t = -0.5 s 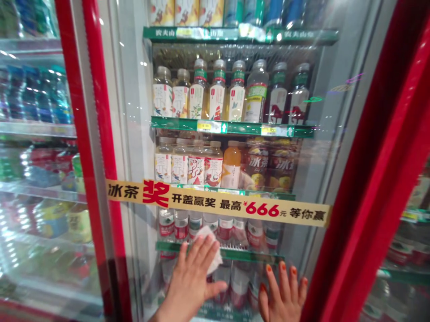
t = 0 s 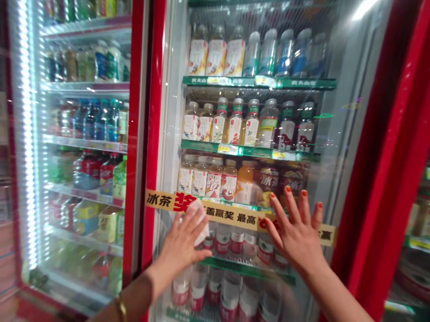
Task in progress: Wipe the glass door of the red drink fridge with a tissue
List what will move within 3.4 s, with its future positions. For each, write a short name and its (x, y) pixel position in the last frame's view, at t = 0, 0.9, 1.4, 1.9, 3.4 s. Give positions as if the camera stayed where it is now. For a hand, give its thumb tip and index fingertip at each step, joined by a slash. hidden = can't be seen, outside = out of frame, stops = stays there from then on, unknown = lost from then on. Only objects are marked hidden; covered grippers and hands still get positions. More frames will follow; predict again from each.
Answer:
white tissue: (197, 220) (221, 192) (210, 186) (227, 214) (271, 200)
left hand: (214, 252)/(209, 215) (241, 219)/(228, 187) (222, 207)/(217, 184) (215, 245)/(200, 224) (193, 229)/(190, 210)
right hand: (262, 217)/(272, 193) (265, 223)/(272, 202) (268, 223)/(273, 203) (201, 272)/(215, 219) (242, 226)/(263, 197)

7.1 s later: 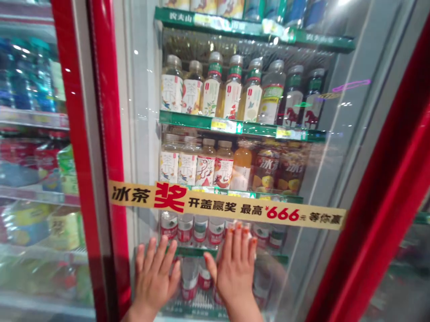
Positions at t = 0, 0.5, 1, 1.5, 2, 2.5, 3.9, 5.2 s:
white tissue: (241, 232) (266, 229) (265, 227) (264, 225) (266, 233) (259, 231) (333, 209) (308, 238)
left hand: (177, 258)/(175, 242) (177, 259)/(175, 242) (174, 260)/(174, 244) (179, 256)/(175, 243) (176, 256)/(175, 245) (176, 255)/(175, 245) (175, 258)/(174, 247) (182, 240)/(176, 225)
right hand: (216, 249)/(240, 231) (231, 250)/(263, 233) unknown

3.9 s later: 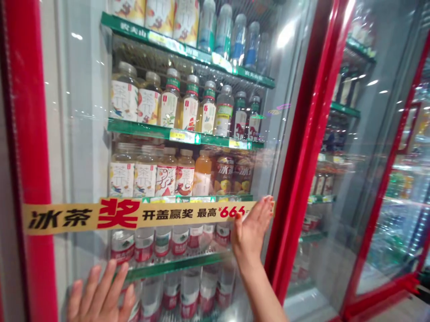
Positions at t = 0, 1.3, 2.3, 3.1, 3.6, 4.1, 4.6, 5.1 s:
white tissue: (266, 204) (253, 231) (260, 221) (189, 212) hidden hidden hidden (224, 155)
left hand: (128, 284)/(126, 270) (136, 260)/(128, 244) (129, 276)/(124, 259) (90, 280)/(79, 261) (110, 206)/(76, 173) (111, 208)/(79, 178) (133, 154)/(126, 115) (142, 151)/(137, 110)
right hand: (231, 218)/(258, 203) (220, 248)/(242, 229) (225, 243)/(250, 224) (159, 244)/(162, 215) (130, 170)/(134, 130) (76, 125)/(67, 79) (202, 152)/(217, 114) (210, 175)/(221, 137)

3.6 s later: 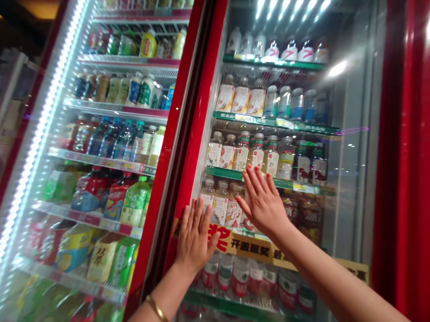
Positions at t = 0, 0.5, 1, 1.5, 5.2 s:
white tissue: hidden hidden hidden (299, 201) (333, 312)
left hand: (215, 229)/(208, 205) (214, 230)/(207, 208) (232, 195)/(237, 173) (234, 192)/(241, 169) unknown
right hand: (228, 205)/(234, 179) (207, 177)/(207, 153) (280, 198)/(294, 170) (285, 216)/(296, 186) (287, 314)/(316, 299)

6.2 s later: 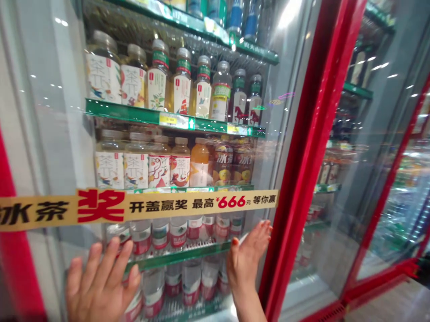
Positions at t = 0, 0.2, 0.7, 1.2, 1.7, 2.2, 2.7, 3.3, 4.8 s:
white tissue: (247, 239) (197, 248) (187, 250) (180, 249) (198, 240) (234, 212) hidden hidden hidden
left hand: (134, 265)/(128, 250) (134, 262)/(129, 248) (135, 263)/(128, 250) (132, 264)/(127, 250) (131, 269)/(126, 250) (133, 266)/(128, 251) (123, 285)/(113, 269) (130, 287)/(112, 276) (126, 290)/(111, 276)
right hand: (228, 242)/(257, 227) (162, 272)/(181, 238) (159, 272)/(175, 239) (147, 277)/(165, 241) (169, 264)/(182, 230) (207, 236)/(225, 207) (214, 237)/(234, 214) (207, 215)/(235, 197) (181, 212)/(213, 192)

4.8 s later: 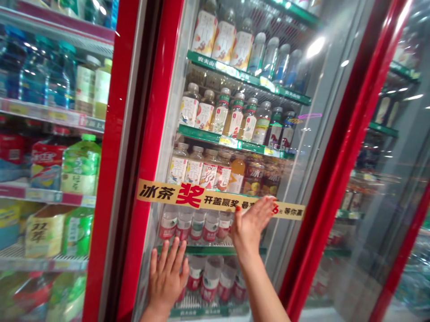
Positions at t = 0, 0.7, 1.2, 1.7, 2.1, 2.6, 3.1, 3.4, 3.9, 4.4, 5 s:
white tissue: hidden hidden (250, 225) (236, 241) (235, 233) (244, 199) (261, 173) hidden hidden hidden hidden
right hand: (231, 209)/(259, 198) (219, 220)/(244, 203) (228, 242)/(249, 223) (217, 257)/(234, 233) (212, 251)/(234, 228) (216, 222)/(241, 197) (234, 190)/(257, 165) (279, 168)/(309, 152) (283, 152)/(306, 133) (290, 126)/(314, 112) (264, 97)/(288, 83)

